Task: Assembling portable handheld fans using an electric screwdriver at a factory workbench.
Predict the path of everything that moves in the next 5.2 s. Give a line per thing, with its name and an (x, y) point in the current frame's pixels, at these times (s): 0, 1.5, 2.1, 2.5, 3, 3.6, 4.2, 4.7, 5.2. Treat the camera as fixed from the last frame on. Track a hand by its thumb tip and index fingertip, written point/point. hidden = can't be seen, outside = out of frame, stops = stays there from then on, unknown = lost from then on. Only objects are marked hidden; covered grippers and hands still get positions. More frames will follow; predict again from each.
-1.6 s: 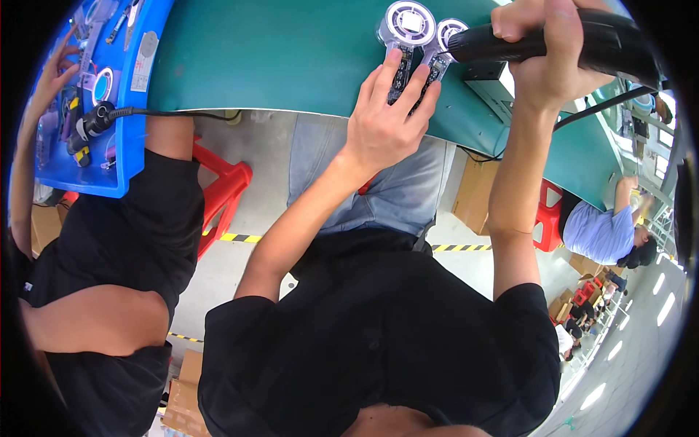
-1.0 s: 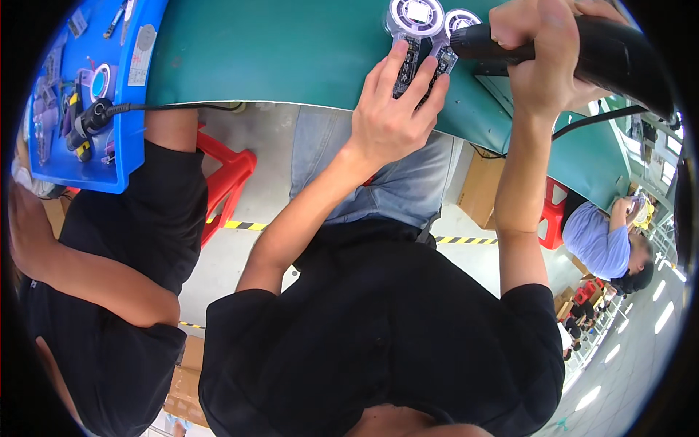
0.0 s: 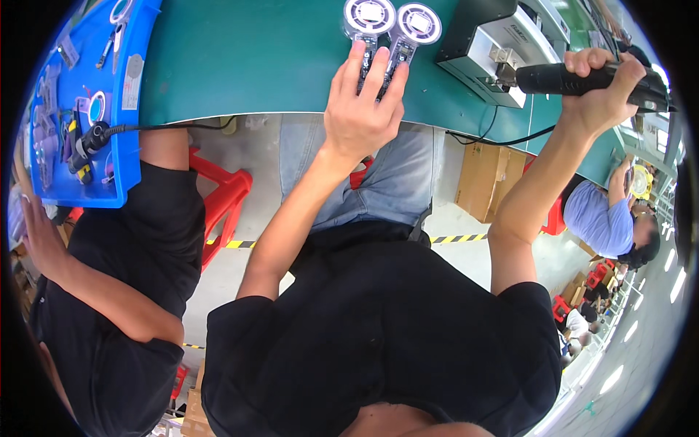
black electric screwdriver: (592, 83) (521, 17) (596, 83) (586, 78) outside outside (612, 89) (592, 73) (539, 84)
lilac handheld fan: (366, 42) (366, 42) (366, 42) (365, 41) (365, 40) (361, 41) (348, 43) (368, 43) (371, 47)
lilac handheld fan: (405, 47) (405, 47) (405, 47) (404, 49) (405, 48) (405, 49) (390, 47) (404, 39) (406, 40)
left hand: (390, 93)/(403, 69) (396, 91)/(388, 64) (392, 90)/(387, 63) (395, 93)/(387, 65) (397, 92)/(391, 66) (398, 91)/(391, 67) (379, 89)/(376, 61) (409, 99)/(412, 70) (400, 95)/(414, 85)
right hand: (631, 63)/(611, 51) outside (604, 45)/(624, 54) (606, 48)/(618, 53) unknown

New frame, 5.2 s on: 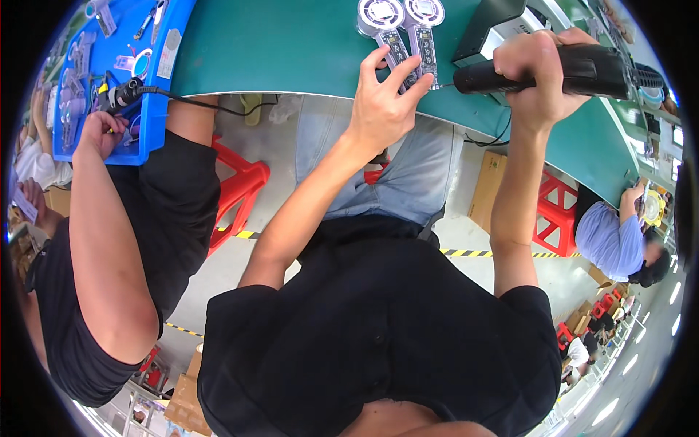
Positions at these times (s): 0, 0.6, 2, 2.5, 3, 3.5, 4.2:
black electric screwdriver: (541, 72) (539, 92) (532, 86) (614, 88) (593, 67) (535, 75) (515, 98)
right hand: (545, 46)/(567, 36) (534, 66)/(560, 56) (526, 79)/(547, 57) (625, 55)/(634, 59) (615, 39)/(606, 40) (546, 58)/(561, 34) (477, 64)/(517, 55)

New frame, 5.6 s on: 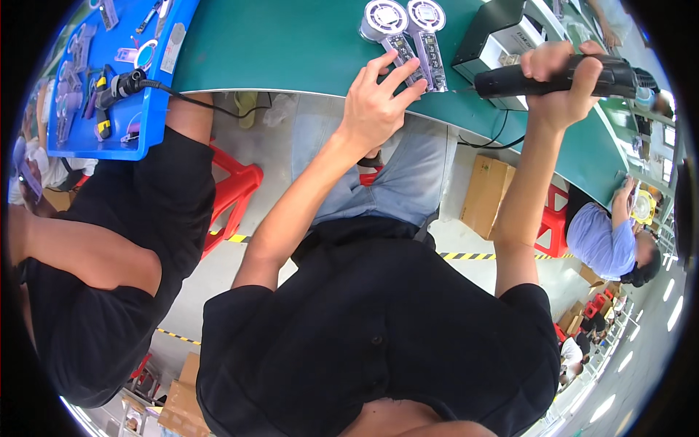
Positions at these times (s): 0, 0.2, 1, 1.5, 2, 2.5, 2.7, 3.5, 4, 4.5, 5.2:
black electric screwdriver: (557, 78) (534, 70) (529, 76) (621, 100) (592, 79) (559, 79) (539, 78) (524, 84) (601, 83) (587, 72) (530, 78)
right hand: (598, 69)/(581, 47) (556, 55)/(553, 40) (540, 55)/(554, 41) (650, 104)/(647, 113) (609, 51)/(605, 57) (593, 61)/(581, 52) (563, 62)/(566, 49) (528, 63)/(542, 50) (614, 50)/(609, 60) (602, 41)/(598, 46) (550, 61)/(554, 43)

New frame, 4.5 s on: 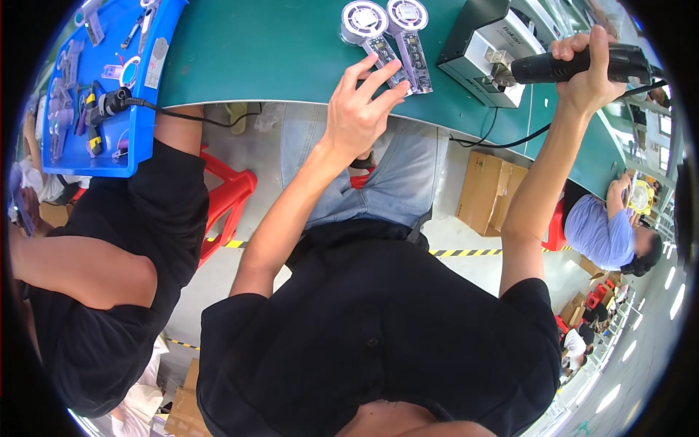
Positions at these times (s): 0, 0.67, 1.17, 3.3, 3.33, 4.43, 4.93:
black electric screwdriver: (579, 66) (517, 76) (506, 78) (563, 209) (563, 206) (593, 216) (588, 79)
lilac handheld fan: (376, 47) (376, 47) (376, 47) outside outside hidden hidden
lilac handheld fan: hidden hidden hidden hidden hidden outside (307, 8)
lilac handheld fan: hidden hidden hidden hidden hidden outside (337, 14)
left hand: (398, 99)/(405, 88) (397, 98)/(402, 81) (398, 100)/(403, 82) outside outside outside (334, 52)/(306, 49)
right hand: (594, 33)/(590, 38) (538, 56)/(542, 37) (508, 55)/(522, 35) (575, 213)/(572, 214) (575, 214)/(572, 214) (615, 233)/(618, 216) (590, 47)/(599, 54)

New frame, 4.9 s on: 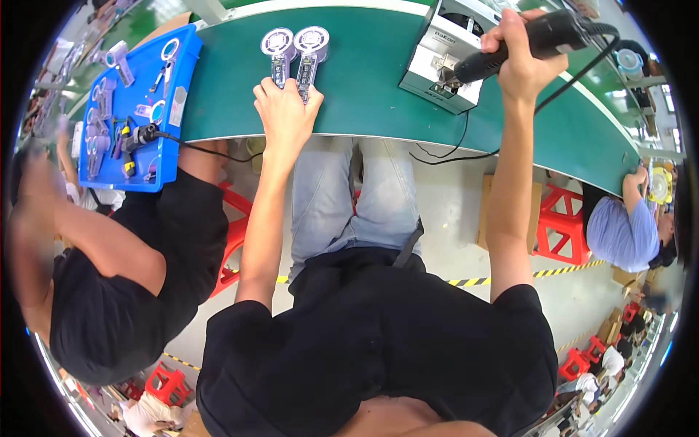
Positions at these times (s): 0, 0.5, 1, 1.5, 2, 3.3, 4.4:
black electric screwdriver: (522, 47) (512, 38) (422, 24) (404, 24) (416, 32) (417, 18) (458, 25)
lilac handheld fan: (309, 59) (353, 80) (368, 83) (370, 82) (377, 79) stops
left hand: (312, 91)/(292, 91) (361, 110)/(337, 112) (376, 119)/(369, 93) (374, 121)/(370, 93) (374, 125)/(373, 91) (381, 128)/(382, 96) (381, 128)/(382, 97)
right hand: (509, 13)/(525, 16) outside/(512, 6) outside outside (415, 1)/(416, 1) outside outside

